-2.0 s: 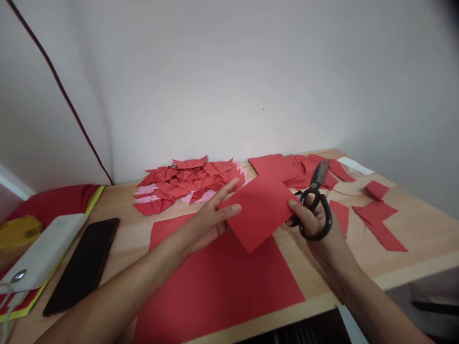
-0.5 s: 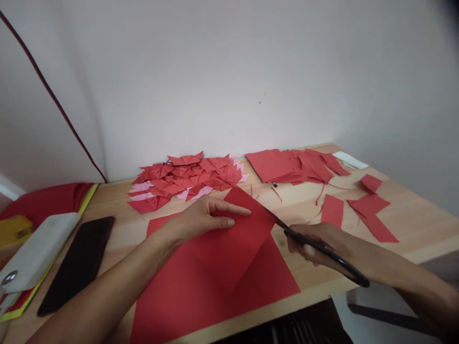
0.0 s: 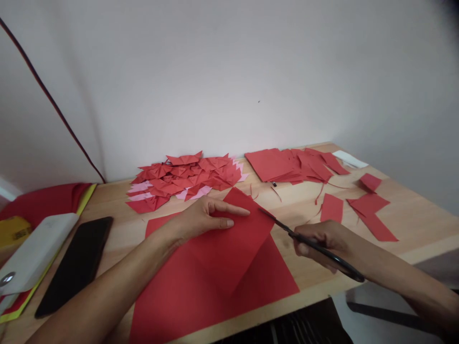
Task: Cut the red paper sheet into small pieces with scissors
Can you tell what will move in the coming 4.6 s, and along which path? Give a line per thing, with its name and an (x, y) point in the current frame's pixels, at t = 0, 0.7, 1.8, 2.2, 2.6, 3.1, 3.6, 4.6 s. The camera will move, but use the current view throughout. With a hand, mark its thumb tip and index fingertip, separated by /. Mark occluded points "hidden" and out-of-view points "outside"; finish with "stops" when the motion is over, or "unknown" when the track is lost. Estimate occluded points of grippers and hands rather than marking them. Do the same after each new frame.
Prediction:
black scissors: hidden (307, 247) (305, 249) (303, 250) (303, 247) (301, 247) (301, 249) (292, 250)
small red paper square: (233, 241) (237, 250) (238, 258) (238, 261) (238, 259) (239, 259) (239, 264) (238, 265)
left hand: (239, 224)/(248, 215) (242, 232)/(252, 222) (243, 238)/(255, 228) (244, 241)/(258, 231) (244, 241)/(257, 230) (244, 240)/(257, 230) (245, 245)/(259, 238) (245, 247)/(261, 241)

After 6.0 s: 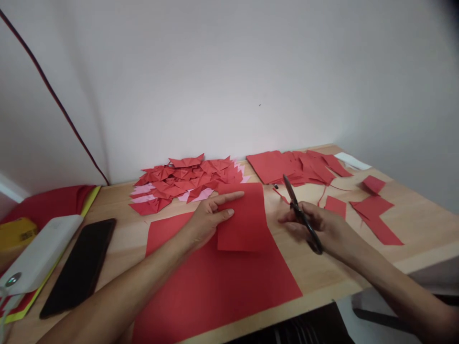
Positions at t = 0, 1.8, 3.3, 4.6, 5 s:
black scissors: hidden (360, 147) (271, 189) (288, 196) (288, 196)
small red paper square: (242, 219) (286, 158) (268, 165) stops
large red paper sheet: (215, 279) (215, 279) (199, 245) (203, 235) (206, 235)

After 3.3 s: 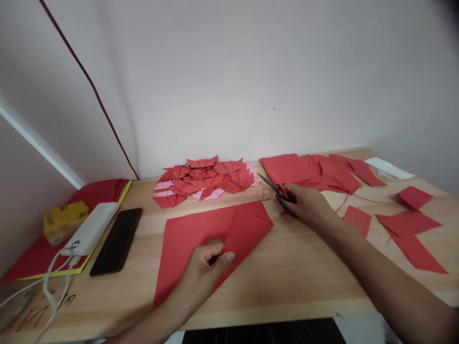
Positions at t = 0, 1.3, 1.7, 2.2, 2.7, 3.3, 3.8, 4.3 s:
black scissors: (280, 193) (295, 206) stops
large red paper sheet: (208, 239) (213, 231) (215, 231) (223, 238) (228, 234) (238, 233) (245, 193) (245, 254)
left hand: (235, 253)/(222, 273) (228, 238)/(215, 250) (229, 237)/(229, 245) (232, 234)/(226, 248) (229, 233)/(217, 249) (227, 274)/(237, 268) (188, 213)/(194, 223) (162, 269)/(183, 264)
right hand: (278, 199)/(289, 202) (297, 236)/(282, 227) (253, 211)/(262, 218) (251, 217)/(261, 216) (250, 212)/(262, 216) (271, 200)/(271, 201) (266, 190)/(270, 199) (292, 242)/(275, 242)

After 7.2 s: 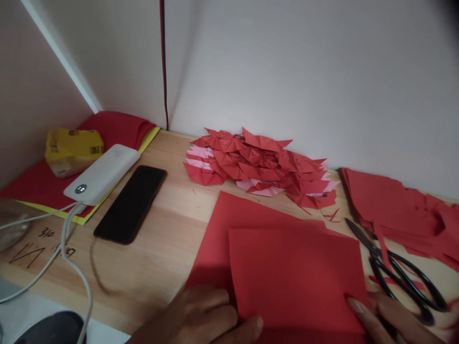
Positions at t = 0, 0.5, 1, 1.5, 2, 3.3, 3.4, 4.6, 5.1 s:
large red paper sheet: hidden hidden (286, 283) (285, 279) (284, 279) (282, 278) (283, 278) (291, 285) (302, 291)

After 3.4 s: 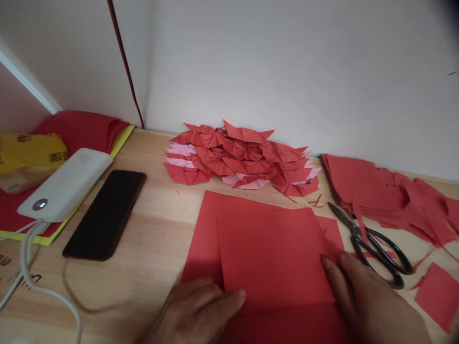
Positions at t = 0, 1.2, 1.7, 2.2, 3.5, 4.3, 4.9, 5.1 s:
large red paper sheet: (274, 269) (282, 275) (291, 282) (287, 293) (274, 338) (258, 309) (259, 307) (257, 305)
left hand: (225, 316)/(243, 296) (239, 333)/(250, 309) outside/(264, 321) outside/(268, 337) (292, 234)/(284, 215) (285, 219)/(283, 214) (282, 220)/(281, 221) (282, 230)/(279, 225)

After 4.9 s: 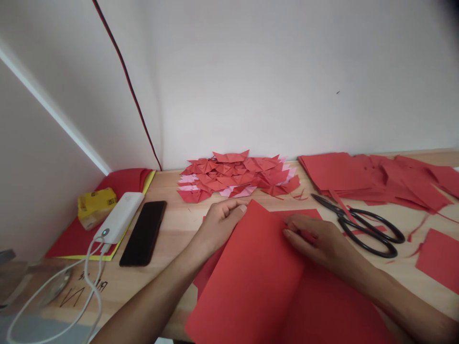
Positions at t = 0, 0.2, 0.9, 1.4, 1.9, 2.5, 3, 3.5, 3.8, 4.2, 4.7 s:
large red paper sheet: (251, 274) (251, 274) (254, 272) (275, 266) (281, 252) (282, 253) (274, 245) (279, 236) (279, 233) (297, 254) (285, 314)
left hand: (251, 207)/(257, 210) (255, 214)/(258, 214) (246, 210)/(244, 214) (243, 208)/(235, 182) (235, 207)/(243, 201) (237, 208)/(243, 204) (231, 205)/(237, 200) (234, 206)/(239, 200) (234, 205)/(238, 200) (240, 226)/(243, 216) (249, 249)/(258, 249)
right hand: (287, 229)/(302, 244) (287, 229)/(300, 244) (288, 222)/(300, 231) (286, 194)/(299, 207) (273, 187)/(282, 200) (278, 195)/(295, 211) (275, 206)/(285, 218) (279, 202)/(296, 215) (279, 200)/(294, 213) (281, 203)/(295, 213) (260, 238)/(276, 244)

